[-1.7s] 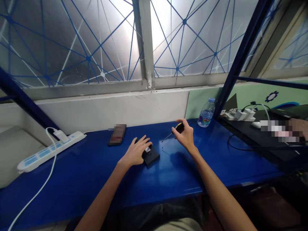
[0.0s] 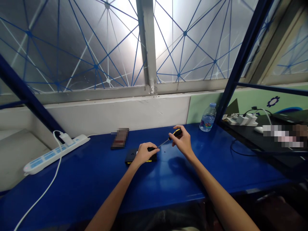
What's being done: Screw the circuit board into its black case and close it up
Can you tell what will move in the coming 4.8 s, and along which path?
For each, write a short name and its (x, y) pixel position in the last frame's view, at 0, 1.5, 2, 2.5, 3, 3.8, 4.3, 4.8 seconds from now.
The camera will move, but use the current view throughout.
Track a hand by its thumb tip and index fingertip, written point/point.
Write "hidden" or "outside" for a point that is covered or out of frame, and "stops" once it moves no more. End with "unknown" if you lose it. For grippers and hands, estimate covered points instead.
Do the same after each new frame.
black case: (141, 157) (146, 155) (147, 150) stops
left hand: (159, 149)/(158, 151) (157, 164)/(156, 143) (157, 157)/(155, 138) stops

